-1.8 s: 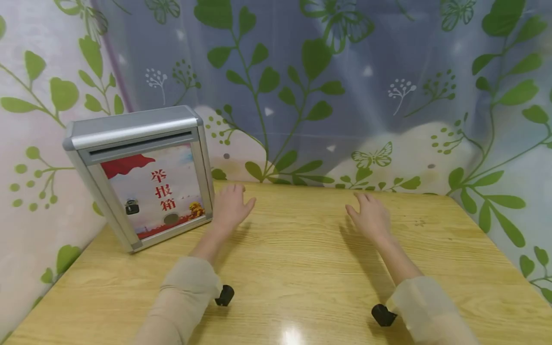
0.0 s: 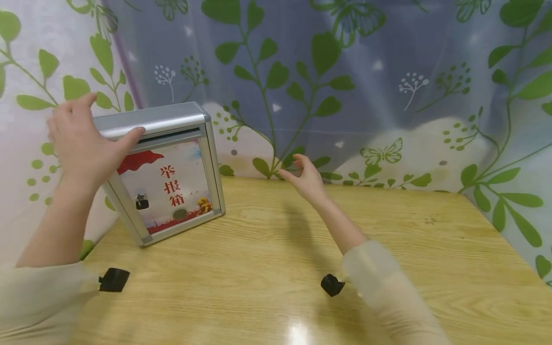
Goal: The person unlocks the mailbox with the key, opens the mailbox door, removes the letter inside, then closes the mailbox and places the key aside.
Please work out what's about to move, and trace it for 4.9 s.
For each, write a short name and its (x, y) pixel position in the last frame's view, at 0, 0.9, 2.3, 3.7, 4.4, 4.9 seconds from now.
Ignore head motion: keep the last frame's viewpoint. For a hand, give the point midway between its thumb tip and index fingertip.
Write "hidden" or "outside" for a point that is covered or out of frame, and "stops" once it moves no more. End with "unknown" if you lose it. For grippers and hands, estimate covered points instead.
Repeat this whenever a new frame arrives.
silver mailbox with printed door: (157, 174) (157, 174) (158, 174) (194, 157) (223, 154) (244, 155)
left hand: (128, 115) (122, 170) (147, 182) (180, 165) (203, 162) (219, 163)
right hand: (287, 163) (242, 159) (215, 169) (249, 152) (274, 150) (294, 153)

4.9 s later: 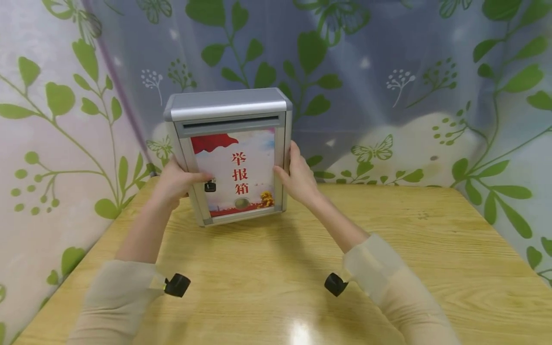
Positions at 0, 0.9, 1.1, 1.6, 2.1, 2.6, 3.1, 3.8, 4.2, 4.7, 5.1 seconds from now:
silver mailbox with printed door: (232, 157) (260, 156) (268, 156) (286, 159) (304, 162) (318, 166) (329, 168) (337, 170) (341, 171) stops
left hand: (208, 166) (233, 163) (240, 162) (255, 164) (273, 165) (285, 166) (292, 165) (299, 167) stops
right hand: (283, 153) (308, 156) (315, 157) (331, 162) (348, 167) (360, 170) (372, 172) (379, 175) stops

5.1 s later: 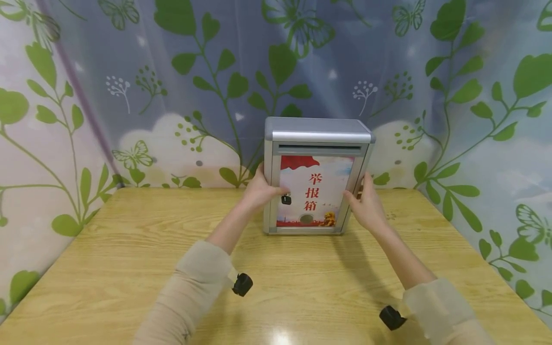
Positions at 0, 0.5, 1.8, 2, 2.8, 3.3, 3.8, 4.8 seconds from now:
left hand: (276, 174) (267, 165) (303, 138) stops
right hand: (353, 180) (353, 182) (307, 197) (294, 198) (282, 201) (283, 202) (282, 198) (282, 197)

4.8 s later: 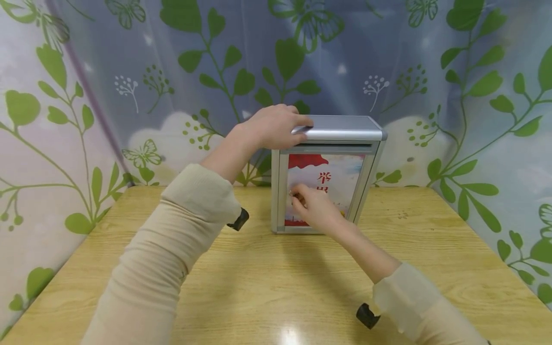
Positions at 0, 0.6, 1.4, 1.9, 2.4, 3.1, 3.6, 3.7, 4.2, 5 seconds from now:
black-headed key: (295, 196) (298, 208) (313, 223) (330, 236) (339, 237) (367, 247) stops
left hand: (309, 135) (309, 134) (308, 134) (309, 134) (310, 134) (315, 182) (312, 174) (310, 170) (301, 165) (320, 169)
right hand: (290, 196) (295, 206) (308, 224) (323, 234) (335, 237) (356, 240) (358, 243) (357, 243) (355, 241) (352, 241)

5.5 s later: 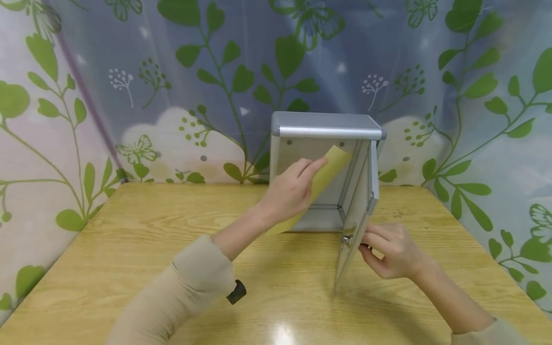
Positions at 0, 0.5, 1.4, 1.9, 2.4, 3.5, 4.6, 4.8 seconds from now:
black-headed key: (365, 245) (372, 246) stops
yellow envelope: (312, 190) (324, 195) (317, 230) (275, 253) (279, 256) stops
left hand: (316, 172) (313, 197) (301, 228) (295, 258) (303, 269) (298, 258) (284, 179) (285, 166)

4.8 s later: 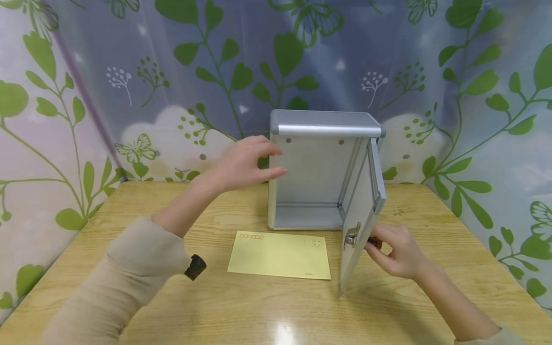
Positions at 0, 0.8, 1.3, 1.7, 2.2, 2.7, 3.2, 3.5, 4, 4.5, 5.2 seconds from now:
black-headed key: (375, 242) (375, 242) (367, 241) (341, 233) (315, 220) (302, 208) (293, 196) stops
left hand: (284, 164) (299, 137) (307, 138) (304, 132) stops
right hand: (360, 240) (358, 241) (353, 240) (329, 232) (312, 221) (299, 209) (292, 198) stops

